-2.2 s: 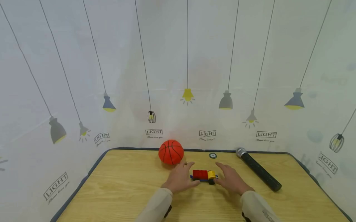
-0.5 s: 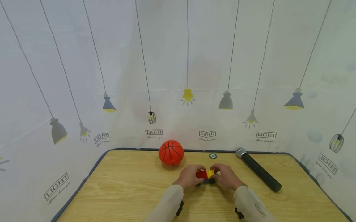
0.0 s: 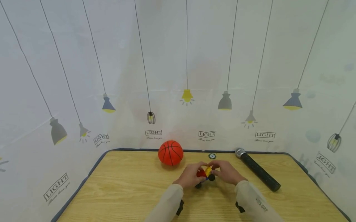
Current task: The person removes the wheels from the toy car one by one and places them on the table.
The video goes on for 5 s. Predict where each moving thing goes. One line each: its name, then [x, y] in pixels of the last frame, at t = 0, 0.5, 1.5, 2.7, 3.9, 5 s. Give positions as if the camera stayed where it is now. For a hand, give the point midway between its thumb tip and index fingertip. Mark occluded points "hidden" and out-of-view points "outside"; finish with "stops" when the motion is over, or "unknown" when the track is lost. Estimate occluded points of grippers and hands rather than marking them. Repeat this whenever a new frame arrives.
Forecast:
red, yellow and blue toy car: [204, 175] [202, 174] [204, 177] [198, 176] [196, 177] [199, 176]
black toy wheel: [212, 178] [207, 168] [208, 165] [204, 159] [220, 168] [225, 170]
black toy wheel: [199, 186] [201, 184] [207, 182] [200, 181] [198, 183] [202, 183]
left hand: [207, 169] [204, 164] [207, 163] [202, 163] [198, 163] [198, 162]
right hand: [209, 166] [209, 162] [206, 161] [203, 157] [221, 164] [225, 168]

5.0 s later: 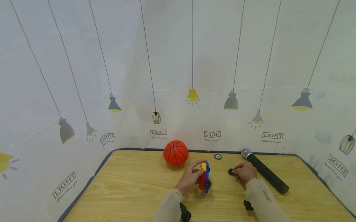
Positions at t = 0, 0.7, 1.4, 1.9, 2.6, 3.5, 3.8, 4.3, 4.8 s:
left hand: [204, 162] [204, 162] [204, 163] [204, 163] [203, 162] [201, 159] [200, 158] stops
right hand: [231, 168] [231, 169] [231, 168] [233, 165] [227, 161] [208, 170] [206, 171] [204, 174] [202, 173]

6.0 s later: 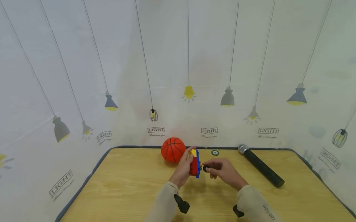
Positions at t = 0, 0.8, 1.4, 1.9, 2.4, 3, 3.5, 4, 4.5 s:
black toy wheel: [206, 168] [225, 163] [232, 167] stops
right hand: [203, 164] [224, 159] [232, 164] [234, 163] [234, 164] [235, 164] [234, 164] [227, 160] [203, 162]

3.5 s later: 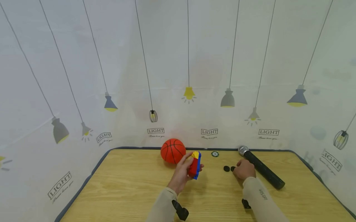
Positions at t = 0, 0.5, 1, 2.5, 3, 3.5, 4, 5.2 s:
red, yellow and blue toy car: [195, 165] [195, 165] [196, 165] [202, 174] [201, 175] stops
black toy wheel: hidden hidden hidden [208, 175] [208, 169] [205, 166] stops
left hand: [192, 152] [191, 153] [192, 154] [200, 162] [202, 160] [200, 157] [198, 154] [199, 156]
right hand: [234, 166] [227, 161] [203, 164] [205, 163] [205, 158] [204, 160] [202, 161] [201, 163]

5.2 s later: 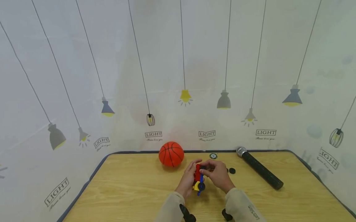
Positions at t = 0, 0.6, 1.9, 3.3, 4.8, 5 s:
red, yellow and blue toy car: [199, 179] [191, 176] [191, 177] [189, 179] stops
black toy wheel: [203, 168] [214, 163] [231, 163] [239, 171] stops
black toy wheel: [201, 186] [196, 182] [195, 184] [193, 188] stops
left hand: [197, 159] [188, 157] [189, 157] [189, 159] stops
right hand: [200, 165] [212, 159] [229, 158] [239, 166] [241, 166] [241, 164]

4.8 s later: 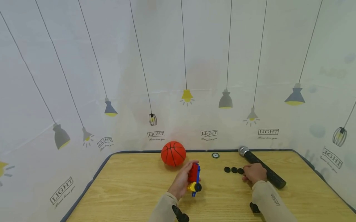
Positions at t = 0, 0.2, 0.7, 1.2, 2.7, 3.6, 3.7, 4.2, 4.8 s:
black toy wheel: [198, 187] [198, 187] [201, 186] [200, 184] [200, 180] [202, 181] stops
right hand: [243, 165] [243, 163] [230, 157] [217, 155] [199, 175] [198, 178] stops

